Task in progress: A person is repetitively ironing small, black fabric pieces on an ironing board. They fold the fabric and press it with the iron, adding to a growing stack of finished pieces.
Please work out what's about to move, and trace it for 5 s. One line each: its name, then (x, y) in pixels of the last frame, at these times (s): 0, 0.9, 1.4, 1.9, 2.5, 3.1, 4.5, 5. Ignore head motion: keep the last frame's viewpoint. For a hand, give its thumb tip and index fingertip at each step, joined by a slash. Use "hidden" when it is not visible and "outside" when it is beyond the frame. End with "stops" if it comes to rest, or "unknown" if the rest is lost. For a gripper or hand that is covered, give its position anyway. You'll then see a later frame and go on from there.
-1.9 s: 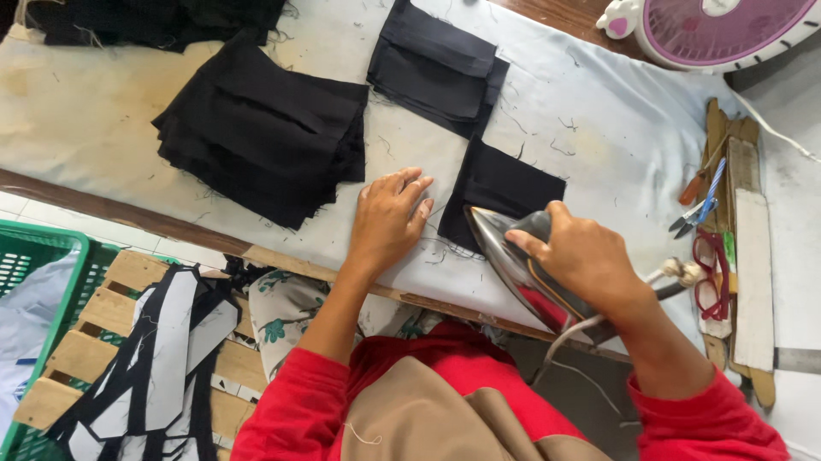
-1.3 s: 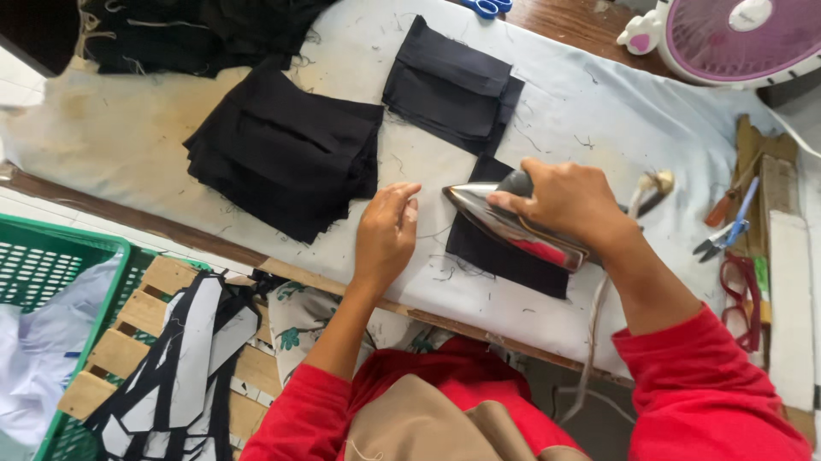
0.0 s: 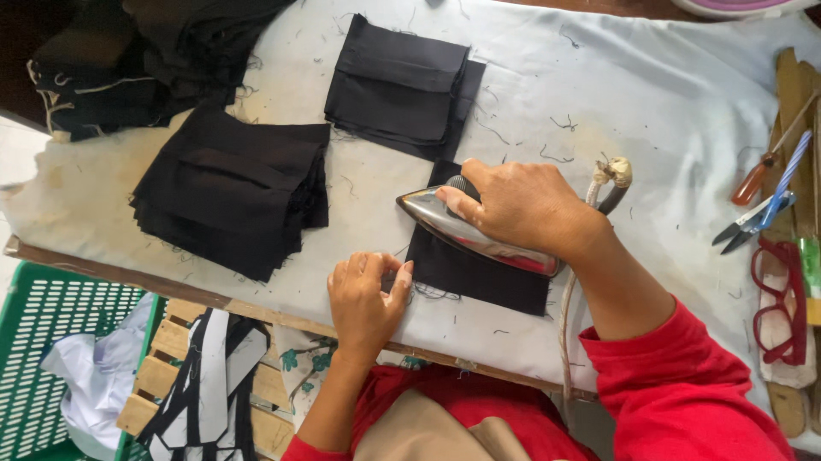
metal clothes iron: (488, 227) (485, 231) (496, 232) (522, 224) (613, 179) (615, 176) (607, 174) (605, 173)
black fabric piece: (482, 254) (482, 254) (482, 254) (482, 254) (500, 236) (368, 70) stops
black fabric piece: (231, 182) (231, 182) (231, 182) (231, 182) (231, 182) (231, 182) (236, 180) (210, 163)
left hand: (409, 269)/(396, 274) (397, 265)/(392, 269) (392, 252)/(395, 245) (396, 239)/(399, 228) (448, 203)/(438, 207) (302, 36)/(292, 25) (198, 150)/(163, 137) (194, 139)/(174, 134)
right hand: (448, 194)/(477, 193) (447, 208)/(476, 200) (456, 203)/(486, 197) (487, 186)/(519, 189) (600, 109)/(621, 133) (603, 108)/(621, 131) (595, 101)/(622, 136) (587, 109)/(625, 131)

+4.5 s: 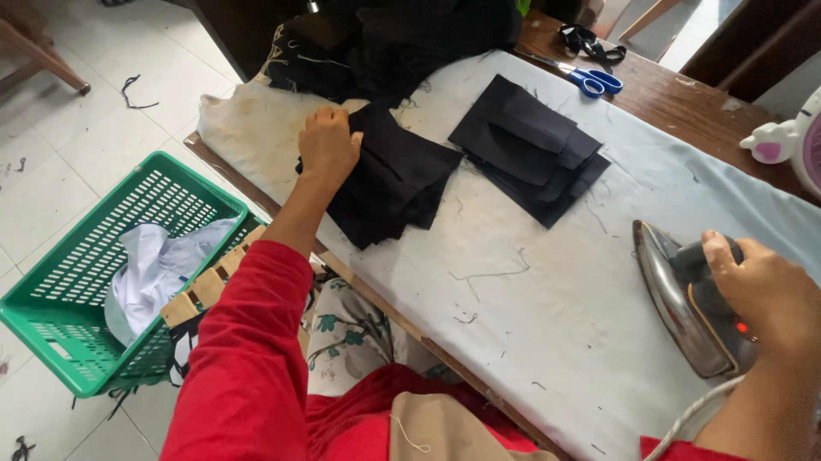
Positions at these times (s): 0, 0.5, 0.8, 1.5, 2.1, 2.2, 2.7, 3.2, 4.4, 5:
metal clothes iron: (695, 298) (693, 297) (695, 302) (698, 302) (610, 316) (606, 317) (560, 283) (543, 273) (523, 307) (548, 340)
black fabric piece: (378, 169) (376, 150) (509, 167) (567, 285) (530, 280) stops
left hand: (360, 136)/(343, 116) (366, 128)/(357, 118) (486, 173)/(493, 153) (505, 258)/(510, 236) (505, 244)/(501, 232) (504, 244)/(500, 233) (472, 224)/(478, 214) (454, 227)/(460, 218) (436, 227)/(440, 217) (439, 227)/(442, 218)
right hand: (711, 234)/(721, 274) (700, 237)/(725, 271) (686, 247)/(722, 275) (690, 249)/(739, 289) (587, 292)/(614, 275) (584, 293)/(612, 274) (537, 263)/(577, 250) (517, 244)/(560, 241) (497, 288)/(536, 268) (514, 313)/(554, 294)

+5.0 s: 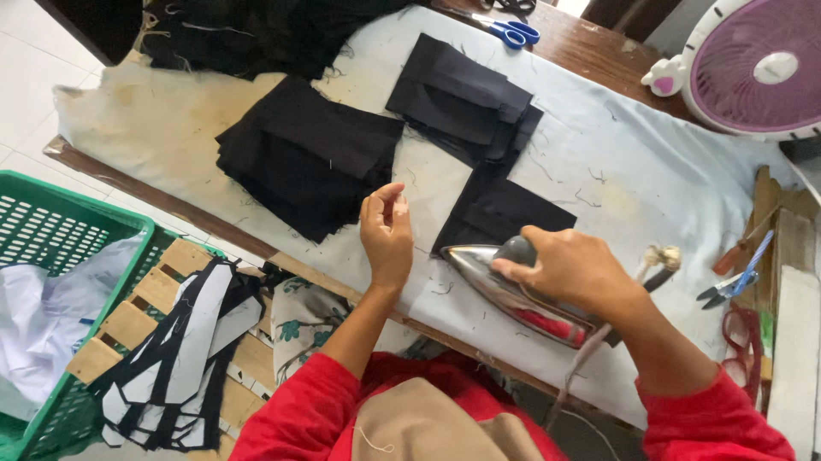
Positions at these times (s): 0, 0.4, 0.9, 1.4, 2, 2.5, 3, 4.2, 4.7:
metal clothes iron: (529, 289) (522, 233) (572, 215) (552, 210) (565, 212) (595, 305) (562, 316) (549, 316) (499, 223)
left hand: (401, 200)/(402, 190) (404, 200)/(405, 188) (452, 226)/(445, 202) (449, 226)/(445, 201) (450, 228)/(461, 206) (448, 226)/(456, 205) (446, 226)/(456, 205) (422, 212)/(432, 193) (403, 206)/(408, 187)
right hand: (495, 271)/(524, 245) (497, 206)/(529, 192) (552, 212)/(570, 182) (528, 210)/(544, 178) (540, 195)/(561, 169) (577, 275)/(618, 276) (544, 282)/(579, 277) (521, 291)/(549, 264) (471, 198)/(500, 185)

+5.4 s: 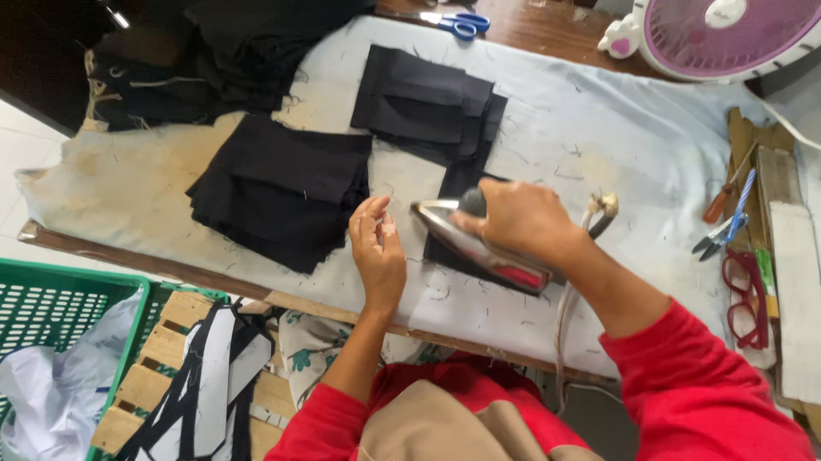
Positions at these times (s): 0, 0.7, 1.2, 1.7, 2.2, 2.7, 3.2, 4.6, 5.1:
metal clothes iron: (490, 241) (534, 251) (564, 233) (605, 182) (610, 169) (635, 155) (638, 153) (622, 159) (626, 159)
black fabric piece: (482, 234) (482, 234) (482, 234) (482, 234) (508, 225) (491, 107) (439, 85) (432, 98) (432, 98)
black fabric piece: (281, 184) (281, 184) (281, 184) (281, 184) (281, 184) (281, 184) (281, 184) (306, 175) (383, 200)
left hand: (387, 220)/(388, 199) (444, 233)/(447, 205) (447, 239)/(448, 211) (443, 236)/(434, 212) (447, 202)/(433, 202) (436, 71)/(438, 59) (384, 58)/(381, 52) (343, 194)/(335, 189) (425, 195)/(424, 199)
right hand: (454, 226)/(485, 206) (505, 219)/(538, 210) (542, 197)/(578, 189) (576, 147)/(624, 141) (589, 131)/(629, 131) (622, 107)/(664, 120) (623, 109)/(663, 123) (616, 109)/(644, 122) (619, 109)/(651, 114)

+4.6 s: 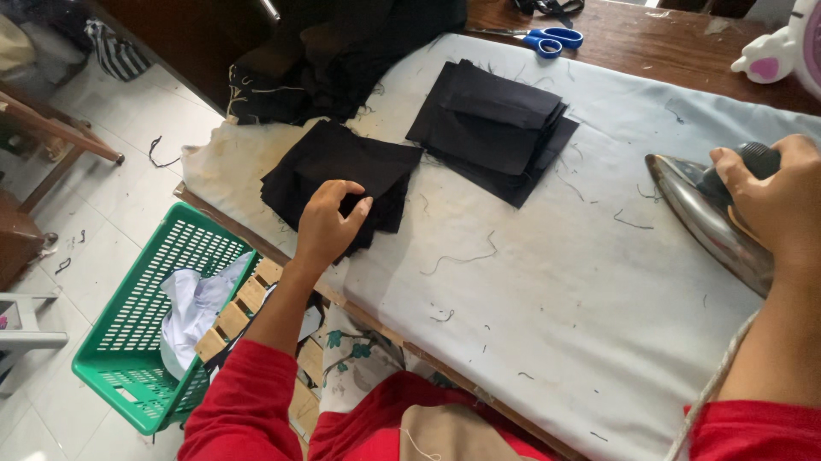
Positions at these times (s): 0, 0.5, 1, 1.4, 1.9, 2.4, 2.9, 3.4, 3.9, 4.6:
metal clothes iron: (721, 215) (719, 216) (723, 215) (713, 250) (551, 274) (513, 282) (497, 295) (499, 313) (545, 265) (564, 248)
black fabric piece: (344, 179) (401, 213) (562, 285) (549, 287) stops
left hand: (366, 201)/(361, 195) (433, 215)/(432, 219) (628, 341)/(632, 317) (513, 339)/(523, 302) (424, 250)/(429, 241) (399, 248)/(405, 233) (396, 251)/(402, 235) (397, 251)/(404, 237) (397, 251)/(405, 237) (403, 253)/(411, 239)
right hand: (720, 151)/(765, 172) (716, 152)/(771, 163) (709, 154)/(772, 171) (692, 193)/(761, 180) (522, 242)/(571, 229) (488, 259)/(534, 244) (475, 280)/(520, 259) (481, 301)/(527, 285) (522, 240)/(572, 218) (536, 217)/(583, 196)

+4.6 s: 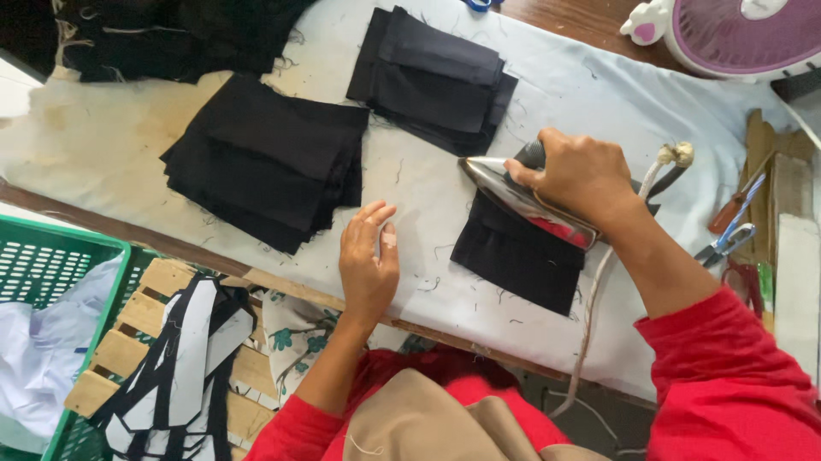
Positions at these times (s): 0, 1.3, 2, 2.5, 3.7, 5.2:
metal clothes iron: (535, 200) (500, 240) (529, 300) (537, 235) (575, 204) (563, 306)
left hand: (388, 227)/(395, 210) (387, 224)/(393, 209) (388, 227)/(394, 212) (389, 227)/(396, 210) (393, 230)/(399, 212) (432, 187)/(432, 184)
right hand: (511, 174)/(544, 149) (475, 222)/(511, 203) (505, 292)/(540, 268) (511, 209)/(546, 197) (551, 204)/(573, 171) (540, 281)/(579, 266)

